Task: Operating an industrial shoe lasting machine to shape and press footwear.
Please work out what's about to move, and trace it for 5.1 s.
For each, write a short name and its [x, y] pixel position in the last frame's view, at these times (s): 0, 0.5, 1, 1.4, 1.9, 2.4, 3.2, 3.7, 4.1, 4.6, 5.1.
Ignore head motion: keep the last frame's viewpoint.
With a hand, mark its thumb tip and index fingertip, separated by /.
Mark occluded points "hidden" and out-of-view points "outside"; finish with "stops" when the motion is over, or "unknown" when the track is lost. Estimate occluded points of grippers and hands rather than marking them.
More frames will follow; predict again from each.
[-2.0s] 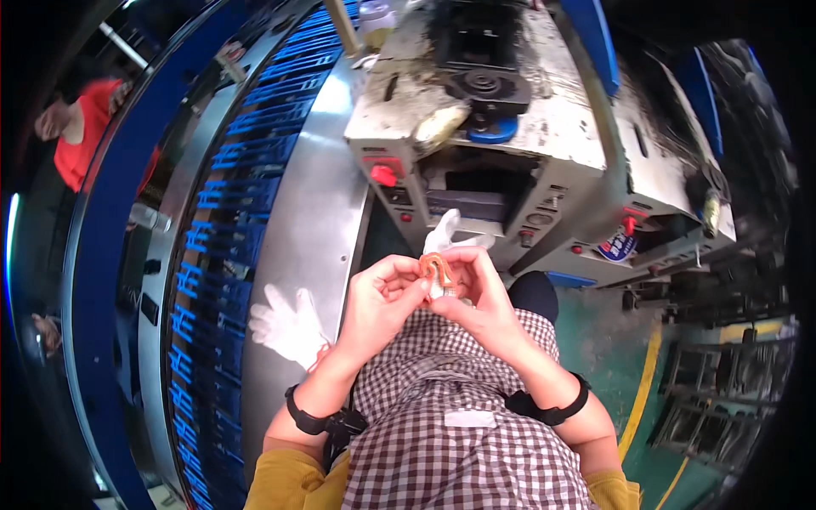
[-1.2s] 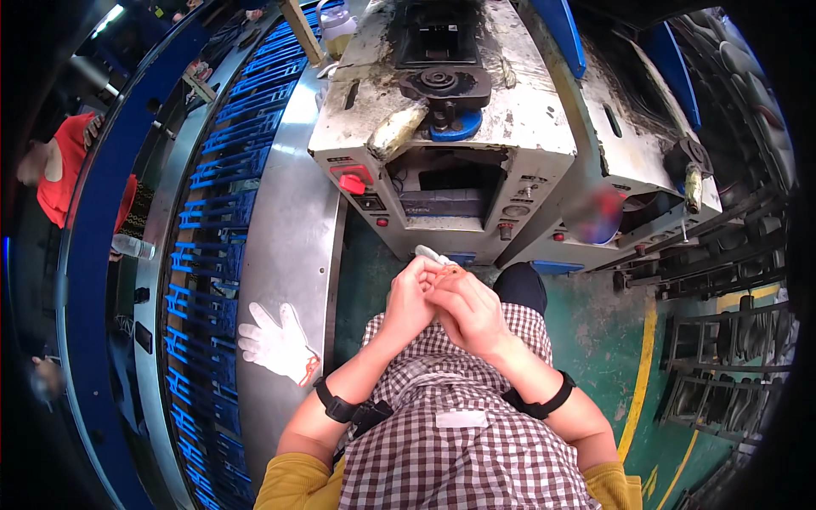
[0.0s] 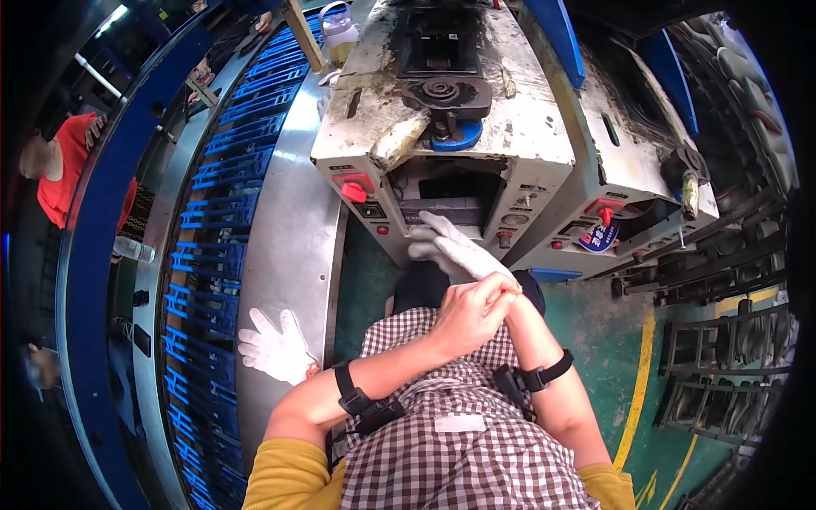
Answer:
white work glove with orange cuff: [462, 251] [486, 243] [494, 249] [474, 258] [460, 271] [530, 301] [434, 311] [492, 295] [467, 312] [448, 321] [458, 322]
white work glove with orange cuff: [278, 348] [278, 348] [278, 348] [278, 348] [278, 348] [268, 339] [379, 290] [433, 268] [443, 245] [434, 252] [431, 251]
left hand: [510, 294]/[510, 286] [508, 302]/[506, 293] [490, 324]/[477, 324] [487, 309]/[486, 295] [474, 314]/[477, 318] [315, 369]/[294, 357] [374, 301]/[371, 294] [408, 275]/[416, 270] [413, 236]/[448, 230] [414, 214]/[476, 229] [414, 226]/[431, 202]
right hand: [436, 249]/[422, 222] [482, 216]/[493, 190] [528, 203]/[489, 186] [440, 266]/[444, 231] [427, 276]/[412, 250] [507, 270]/[512, 282] [389, 313]/[388, 284] [457, 262]/[449, 257] [423, 293]/[423, 280] [405, 306]/[404, 294] [416, 304]/[416, 295]

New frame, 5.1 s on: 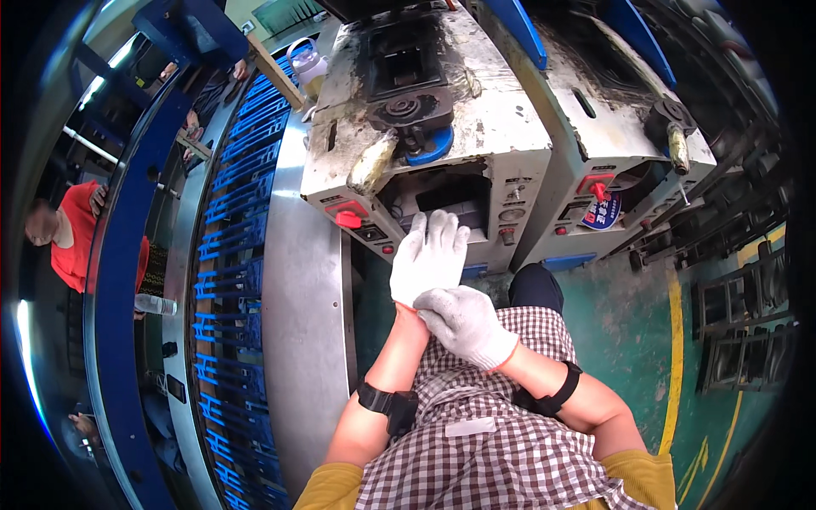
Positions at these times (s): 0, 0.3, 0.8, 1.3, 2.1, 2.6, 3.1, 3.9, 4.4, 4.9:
white work glove with orange cuff: [468, 325] [471, 326] [497, 313] [463, 333] [602, 266] [600, 237] [609, 284] [574, 334] stops
white work glove with orange cuff: [428, 261] [436, 258] [425, 256] [455, 280] [330, 261] [318, 299] [314, 316] stops
left hand: [412, 240]/[424, 214] [420, 232]/[433, 207] [457, 256]/[443, 204] [484, 285]/[487, 255] [354, 235]/[338, 241] [332, 271]/[321, 277] [330, 298]/[316, 277] [332, 292]/[325, 273] stops
right hand: [423, 315]/[423, 307] [426, 311]/[426, 306] [450, 301]/[454, 287] [431, 320]/[422, 310] [588, 226]/[596, 219] [587, 197]/[586, 199] [600, 254]/[594, 265] [562, 319]/[560, 324] stops

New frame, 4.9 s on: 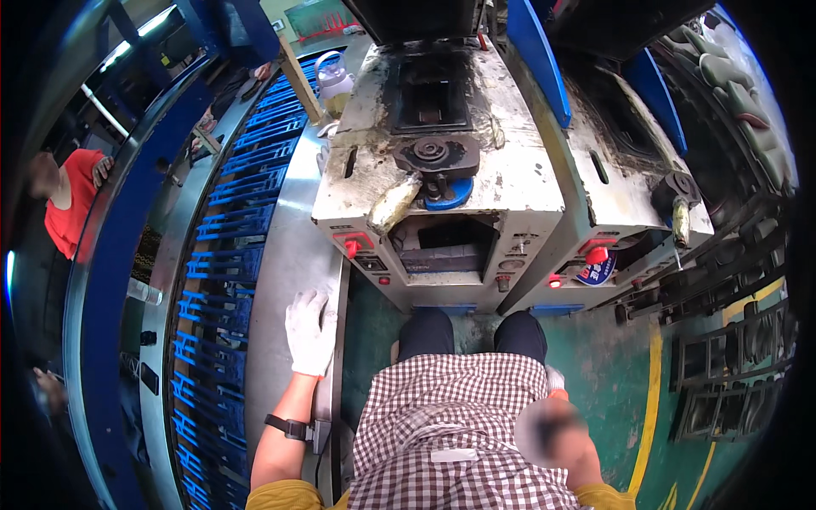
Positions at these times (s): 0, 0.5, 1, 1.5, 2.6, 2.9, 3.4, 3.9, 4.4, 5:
white work glove with orange cuff: [555, 379] [556, 378] [557, 378] [556, 379] [562, 380] [573, 377] [575, 376] [527, 308] [512, 131] [442, 91]
white work glove with orange cuff: [311, 331] [314, 331] [315, 331] [313, 331] [316, 330] [255, 341] [199, 411] [225, 400] [324, 171] outside
black leather shoe: hidden hidden hidden hidden hidden [194, 398] [218, 397] [228, 333] [389, 74] [431, 73]
red press lid with black handle: [418, 18] [418, 18] [418, 18] [418, 18] [418, 18] [418, 18] [418, 18] [418, 18] [418, 18] outside
left hand: [332, 314]/[324, 295] [333, 314]/[325, 295] [334, 314]/[327, 296] [335, 312]/[327, 296] [331, 314]/[320, 296] [257, 318]/[233, 310] [205, 403]/[196, 394] [210, 363]/[221, 338] [364, 94]/[371, 80] outside
right hand: [543, 367]/[542, 368] [545, 365]/[542, 367] [545, 367]/[541, 370] [544, 366]/[541, 369] [550, 364]/[543, 368] [556, 363]/[546, 364] [560, 364]/[549, 365] [498, 294]/[489, 258] [435, 62]/[421, 50] [405, 93]/[444, 71]

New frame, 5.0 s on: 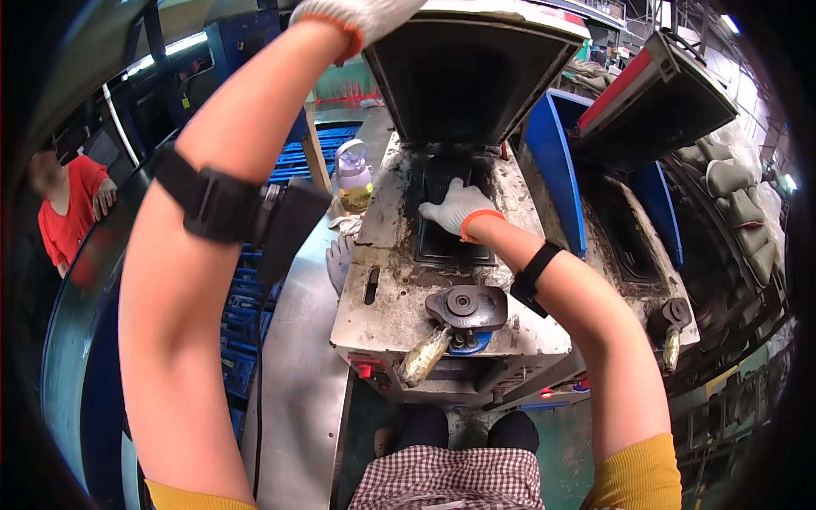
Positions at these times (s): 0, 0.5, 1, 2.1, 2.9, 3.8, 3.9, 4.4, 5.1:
white work glove with orange cuff: [459, 209] [508, 240] [456, 414] [537, 362] [447, 399] [439, 400] stops
white work glove with orange cuff: [363, 15] [438, 1] [446, 104] [437, 242] [448, 195] [170, 275] [222, 301] [285, 368] [286, 368]
black leather shoe: [453, 191] [449, 196] [458, 209] stops
red press lid with black handle: [465, 70] [471, 68] [471, 162] [468, 203] [468, 201] [468, 156] stops
locking lever with tape-wrapped handle: [425, 356] [425, 356] [425, 356] [507, 332] [410, 369] [420, 362] stops
left hand: outside outside [508, 120]/[485, 115] [488, 246]/[468, 241] [482, 208]/[473, 190] [201, 273]/[193, 267] [241, 284]/[235, 282] [303, 353]/[292, 336] [302, 351]/[297, 342]
right hand: [424, 209]/[463, 185] [461, 226]/[480, 202] [438, 388]/[417, 372] [510, 329]/[517, 306] [398, 379]/[406, 340] [394, 383]/[401, 346] [396, 380]/[404, 343] stops

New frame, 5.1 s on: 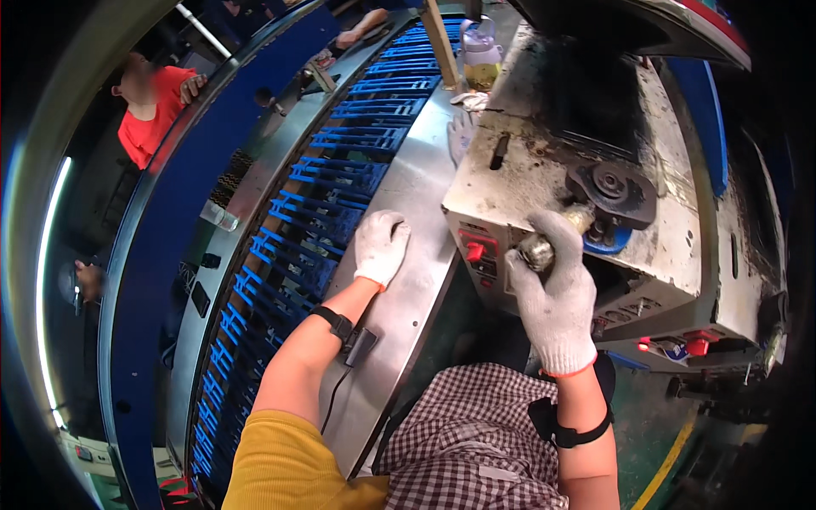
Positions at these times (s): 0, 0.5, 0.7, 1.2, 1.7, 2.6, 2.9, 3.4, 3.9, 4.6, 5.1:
white work glove with orange cuff: [556, 300] [553, 301] [553, 300] [551, 300] [554, 301] [555, 299] [613, 377] [588, 400] [589, 399] [728, 396] [732, 398]
white work glove with orange cuff: [381, 246] [391, 259] [391, 259] [390, 260] [390, 260] [433, 276] [442, 278] [423, 272] [416, 293] [416, 292] [433, 293]
left hand: [404, 229]/[399, 219] [416, 242]/[413, 238] [415, 240]/[413, 237] [412, 240]/[412, 237] [412, 242]/[412, 236] [454, 237]/[463, 244] [483, 253]/[472, 252] [462, 258]/[445, 256] [450, 281]/[438, 284] [449, 279]/[437, 283] [470, 279]/[460, 279]
right hand: [512, 260]/[534, 219] [511, 261]/[529, 217] [510, 260]/[528, 216] [511, 260]/[529, 216] [513, 262]/[532, 219] [510, 267]/[530, 202] [615, 342]/[618, 323] [589, 372]/[590, 359] [585, 371]/[581, 371] [745, 373]/[741, 375] [745, 373]/[741, 370]

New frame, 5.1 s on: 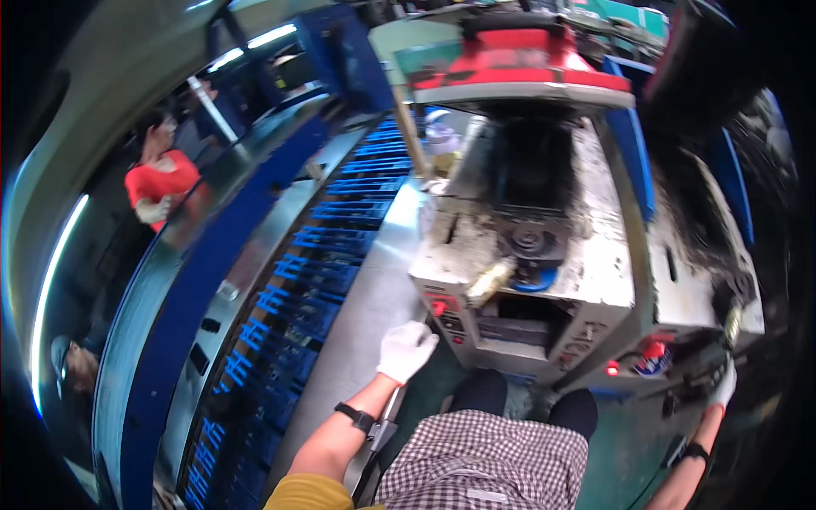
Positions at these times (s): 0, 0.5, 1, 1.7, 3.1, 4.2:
white work glove with orange cuff: [724, 381] [652, 394] [556, 408] [523, 385] [609, 345] [514, 366]
white work glove with orange cuff: [405, 351] [400, 354] [409, 353] [462, 34] [494, 188] [482, 74]
red press lid with black handle: [520, 76] [520, 76] [520, 76] [516, 70] [522, 157] [514, 79]
left hand: [435, 336]/[427, 337] [424, 338]/[415, 341] [432, 337]/[426, 338] [511, 22]/[494, 17] [535, 194]/[522, 186] [519, 52]/[489, 22]
right hand: [731, 355]/[726, 354] [647, 372]/[637, 376] [536, 388]/[535, 389] [497, 362]/[486, 348] [619, 297]/[610, 285] [487, 338]/[503, 302]

